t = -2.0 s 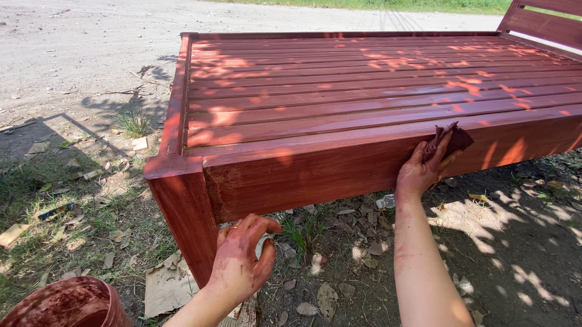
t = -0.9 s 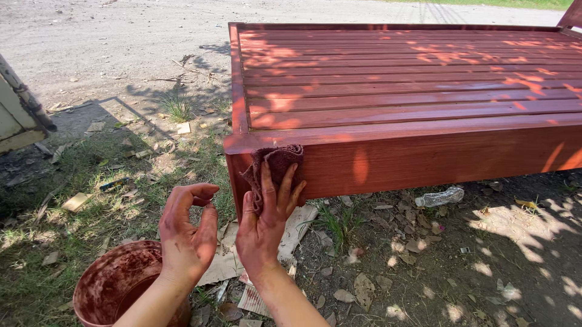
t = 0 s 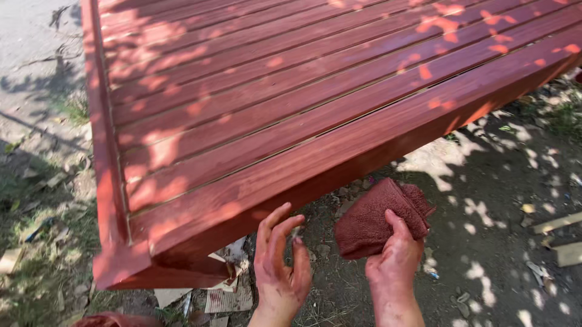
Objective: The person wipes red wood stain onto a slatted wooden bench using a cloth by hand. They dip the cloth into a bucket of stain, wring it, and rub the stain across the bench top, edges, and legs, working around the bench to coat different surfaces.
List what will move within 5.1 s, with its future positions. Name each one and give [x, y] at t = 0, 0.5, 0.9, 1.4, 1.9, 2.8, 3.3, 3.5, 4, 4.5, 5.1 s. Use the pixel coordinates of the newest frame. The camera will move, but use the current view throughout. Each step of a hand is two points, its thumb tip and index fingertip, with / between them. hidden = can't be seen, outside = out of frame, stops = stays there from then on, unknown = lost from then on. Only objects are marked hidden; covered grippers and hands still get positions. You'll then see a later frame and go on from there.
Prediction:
red-stained cloth: [382, 218] [395, 182] [291, 256] [93, 263] hidden hidden hidden hidden hidden outside outside
left hand: [294, 238]/[297, 216] [306, 280]/[306, 253] [233, 257]/[222, 237] [107, 274]/[143, 259] outside unknown
right hand: [391, 213]/[400, 200] [395, 181]/[403, 164] [295, 241]/[303, 219] outside/[123, 192] unknown

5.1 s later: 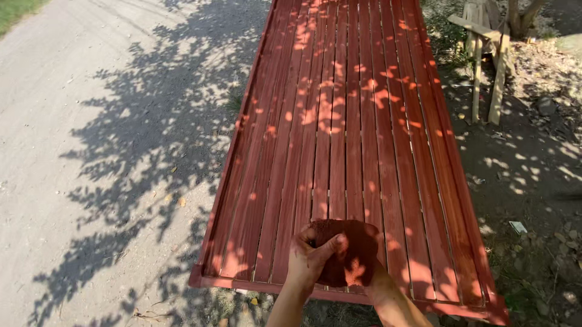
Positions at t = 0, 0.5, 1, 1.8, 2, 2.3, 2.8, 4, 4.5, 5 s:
red-stained cloth: [347, 251] outside outside outside outside outside outside outside outside outside
left hand: [342, 236]/[324, 241] outside/[405, 311] outside outside outside outside/[430, 324] outside outside [411, 321]/[420, 317] [393, 317]/[400, 311]
right hand: [350, 231]/[328, 229] outside/[415, 325] outside outside outside outside outside outside outside outside

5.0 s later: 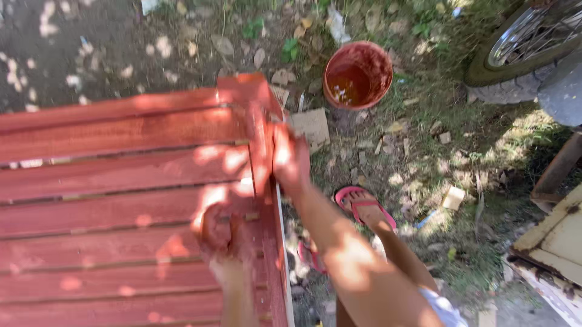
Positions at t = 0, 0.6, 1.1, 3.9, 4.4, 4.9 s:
red-stained cloth: [276, 153] [283, 230] [294, 274] [278, 258] outside [275, 225]
left hand: [237, 212]/[226, 202] [245, 222]/[235, 210] [243, 219]/[234, 205] outside/[245, 325] outside/[259, 326] [270, 326]/outside
right hand: [278, 129]/[266, 139] [288, 210]/[275, 205] [289, 211]/[282, 208] [274, 236]/[268, 226] [291, 321]/outside [279, 205]/[267, 210]

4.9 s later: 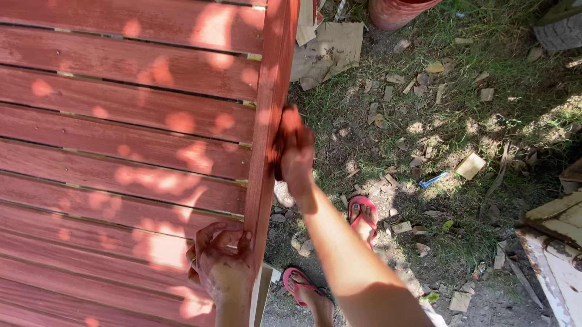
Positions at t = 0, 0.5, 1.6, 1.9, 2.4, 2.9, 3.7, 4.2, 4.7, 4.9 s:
red-stained cloth: [281, 145] [268, 219] [286, 135] [273, 229] [262, 321] outside outside outside outside outside
left hand: [251, 236]/[245, 237] [247, 243]/[242, 244] [254, 215]/[246, 209] [248, 217]/[235, 207] [222, 319]/[213, 308] outside/[217, 326] outside outside outside outside
right hand: [291, 123]/[277, 129] [275, 201]/[269, 202] [294, 110]/[287, 101] [272, 213]/[266, 212] [272, 290]/[260, 289] outside/[258, 317] outside outside outside outside/[252, 326]

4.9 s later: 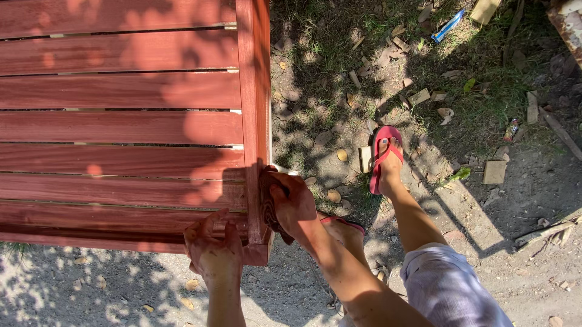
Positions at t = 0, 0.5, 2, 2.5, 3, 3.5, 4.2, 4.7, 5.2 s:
red-stained cloth: [272, 202] [285, 248] [270, 229] [276, 195] [281, 157] [277, 122] [281, 81] [279, 172] [279, 108]
left hand: [232, 223]/[229, 217] [240, 214]/[236, 205] [251, 186]/[242, 188] [254, 181]/[243, 174] [254, 191]/[243, 191] [254, 198]/[244, 193] [255, 195]/[245, 194] [258, 191]/[249, 185] [258, 192]/[248, 177]
right hand: [278, 195]/[267, 190] [282, 229]/[278, 231] [273, 198]/[267, 195] [274, 175]/[271, 164] [279, 138]/[274, 135] [277, 106]/[271, 98] [281, 67]/[279, 56] [278, 152]/[276, 143] [272, 98]/[271, 90]

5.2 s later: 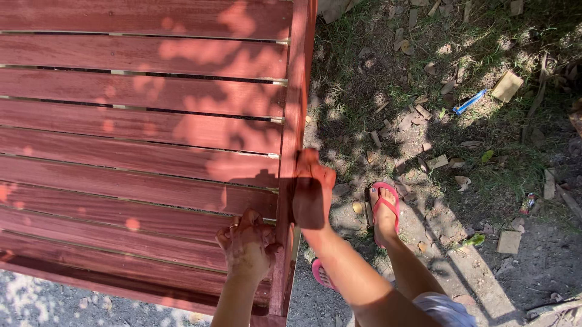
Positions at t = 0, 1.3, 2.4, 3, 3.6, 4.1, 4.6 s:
red-stained cloth: [307, 177] [289, 272] [296, 270] [281, 290] [297, 84] outside [290, 206]
left hand: [279, 250]/[270, 234] [217, 244]/[211, 236] [224, 253]/[221, 240] [208, 255]/[205, 243] [250, 216]/[243, 208] [276, 168]/[264, 149] [245, 148]/[232, 133]
right hand: [303, 168]/[302, 159] [306, 302]/[274, 292] [314, 296]/[281, 285] [298, 310]/[271, 308] [327, 103]/[283, 96] outside [295, 173]/[289, 163]

